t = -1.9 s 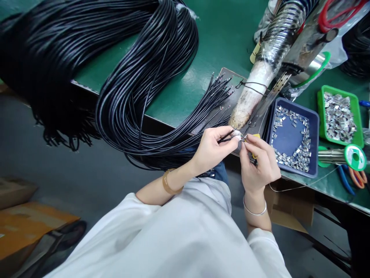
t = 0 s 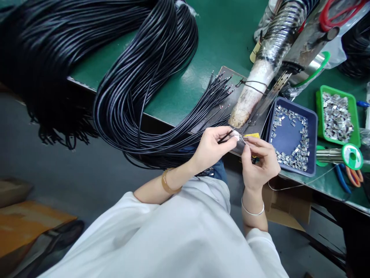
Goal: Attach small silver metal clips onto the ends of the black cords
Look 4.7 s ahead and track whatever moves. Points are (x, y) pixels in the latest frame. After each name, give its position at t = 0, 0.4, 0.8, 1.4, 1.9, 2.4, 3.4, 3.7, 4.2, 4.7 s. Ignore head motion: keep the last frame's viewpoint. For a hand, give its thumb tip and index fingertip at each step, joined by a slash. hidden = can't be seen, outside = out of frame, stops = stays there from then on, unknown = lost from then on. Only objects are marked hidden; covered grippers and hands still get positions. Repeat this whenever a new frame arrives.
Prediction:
black cord: (224, 137) (225, 137) (225, 137) (224, 138) (225, 138) (227, 164) (218, 146) (223, 147) (225, 151) (223, 144)
small silver metal clip: (240, 137) (241, 136) (241, 136) (241, 139) (241, 139) (241, 169) (236, 145) (243, 147) (241, 150) (242, 146)
thin solder wire: (277, 189) (277, 189) (277, 189) (277, 190) (277, 190) (271, 178) (269, 183) (285, 192) (280, 190) (284, 188)
left hand: (241, 138)/(237, 143) (241, 140)/(237, 144) (241, 139)/(237, 144) (241, 141)/(237, 146) (240, 141)/(237, 146) (237, 170)/(236, 175) (237, 149)/(235, 149) (241, 152)/(238, 152) (241, 151)/(238, 157) (238, 148)/(237, 151)
right hand: (245, 147)/(248, 149) (245, 148)/(248, 151) (245, 148)/(247, 149) (245, 149)/(246, 149) (245, 149)/(247, 151) (325, 174)/(306, 172) (280, 142)/(286, 147) (249, 150)/(249, 150) (244, 152)/(244, 151) (247, 155)/(250, 155)

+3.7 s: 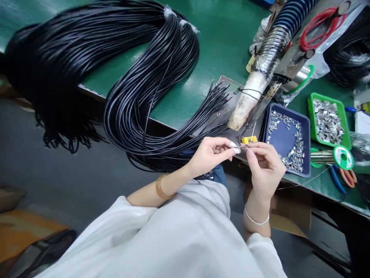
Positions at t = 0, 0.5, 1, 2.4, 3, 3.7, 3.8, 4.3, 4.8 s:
black cord: (223, 148) (224, 152) (223, 146) (226, 140) (226, 143) (225, 140) (226, 140) (226, 141) (225, 148)
small silver metal clip: (242, 148) (240, 151) (241, 147) (241, 142) stops
thin solder wire: (281, 188) (276, 187) (279, 185) (274, 183) stops
left hand: (240, 152)/(237, 153) (240, 151)/(237, 158) (237, 149)/(236, 152) (239, 141)/(238, 143) (239, 146)/(237, 146) (237, 145)/(237, 143) (237, 145)/(237, 143) (238, 146)/(238, 143) (239, 150)/(238, 150)

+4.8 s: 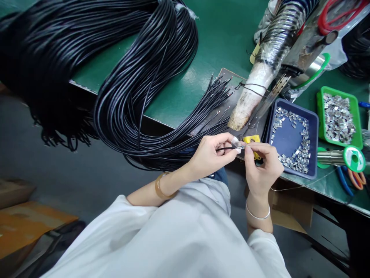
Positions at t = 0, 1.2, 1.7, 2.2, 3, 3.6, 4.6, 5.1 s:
thin solder wire: (278, 190) (277, 191) (276, 189) (280, 191) (290, 188) (276, 189) (269, 183) (270, 185)
left hand: (240, 151)/(238, 150) (237, 145)/(236, 147) (239, 143)/(236, 143) (239, 153)/(238, 155) (240, 152)/(238, 154) (240, 141)/(239, 146) (229, 162)/(230, 159) (202, 114)/(207, 111)
right hand: (246, 148)/(249, 149) (242, 150)/(244, 151) (239, 149)/(242, 150) (246, 152)/(245, 147) (257, 159)/(262, 154) (243, 148)/(244, 149) (303, 166)/(312, 157) (274, 144)/(275, 146)

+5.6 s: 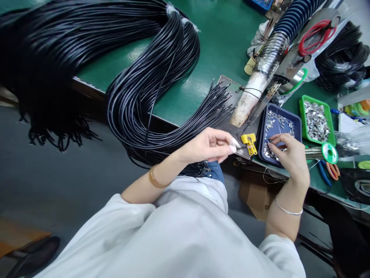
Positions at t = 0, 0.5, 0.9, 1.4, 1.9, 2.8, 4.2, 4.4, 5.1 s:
small silver metal clip: (269, 142) (266, 148) (242, 144) (244, 144) (241, 145) (241, 146) (240, 150) (241, 151) (241, 143)
thin solder wire: (265, 178) (265, 176) (277, 178) (277, 177) (275, 178) (275, 178) (277, 178) (276, 178) (280, 174)
left hand: (238, 151)/(237, 151) (240, 151)/(239, 150) (242, 145)/(239, 149) (241, 147)/(238, 148) (238, 147)/(239, 149) (243, 150)/(236, 151) (243, 156)/(237, 156) (242, 161)/(239, 158) (240, 144)/(237, 144)
right hand: (270, 144)/(272, 146) (274, 142)/(276, 144) (245, 147)/(244, 146) (249, 146)/(249, 145) (244, 148)/(242, 146) (244, 148)/(243, 143) (241, 152)/(241, 149) (241, 153)/(241, 152) (248, 151)/(252, 148)

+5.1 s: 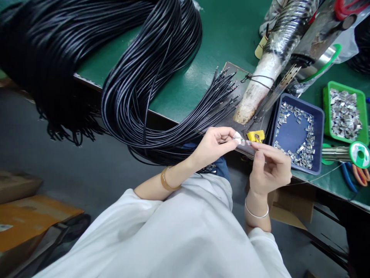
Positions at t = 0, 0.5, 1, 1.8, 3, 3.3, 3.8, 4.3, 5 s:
black cord: (227, 139) (228, 137) (229, 133) (229, 134) (230, 136) (229, 138) (225, 144) (233, 149) (227, 148)
small silver metal clip: (246, 143) (244, 138) (246, 134) (246, 135) (246, 136) (248, 139) (250, 147) (239, 151) (243, 147)
thin solder wire: (292, 183) (282, 184) (280, 184) (280, 183) (282, 183) (284, 184) (301, 183) (289, 186) (285, 188)
left hand: (244, 144)/(241, 144) (244, 141)/(243, 140) (246, 136)/(245, 136) (244, 137)/(244, 137) (243, 139)/(244, 139) (243, 143)/(243, 144) (240, 148)/(238, 150) (235, 153)/(232, 158) (243, 151)/(240, 150)
right hand: (254, 152)/(259, 150) (245, 149)/(247, 150) (248, 144)/(249, 143) (248, 143)/(249, 143) (247, 143)/(249, 144) (250, 145)/(253, 145) (263, 152)/(267, 150) (241, 155)/(240, 153) (245, 151)/(245, 150)

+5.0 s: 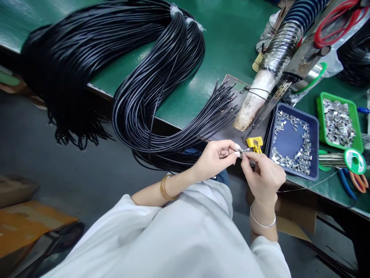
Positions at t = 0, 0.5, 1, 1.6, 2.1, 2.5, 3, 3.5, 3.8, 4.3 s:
black cord: (228, 153) (228, 149) (229, 144) (227, 142) hidden hidden hidden hidden hidden hidden
black cord: hidden hidden hidden hidden hidden (213, 116) (223, 134) (228, 146) stops
small silver metal clip: (243, 152) (248, 150) (246, 143) (244, 141) hidden hidden hidden hidden hidden hidden
small silver metal clip: hidden hidden hidden hidden hidden hidden (277, 139) (249, 147) (245, 146) (244, 144)
thin solder wire: (283, 192) (307, 186) (280, 188) (280, 187) (273, 182) (273, 183) (273, 182) (285, 191) (281, 191) (280, 190)
left hand: (242, 156)/(240, 155) (244, 153)/(243, 153) (245, 145)/(242, 146) (244, 143)/(240, 146) (236, 170)/(236, 170) (217, 114)/(219, 111) (229, 137)/(235, 137) (245, 150)/(244, 151) (246, 152)/(243, 152) (243, 147)/(237, 149)
right hand: (244, 156)/(244, 155) (274, 160)/(279, 156) (247, 150)/(249, 152) (243, 151)/(246, 153) (301, 163)/(309, 156) (276, 141)/(277, 144) (280, 142)/(282, 144) (252, 151)/(254, 152) (250, 150)/(249, 149) (247, 152)/(245, 148)

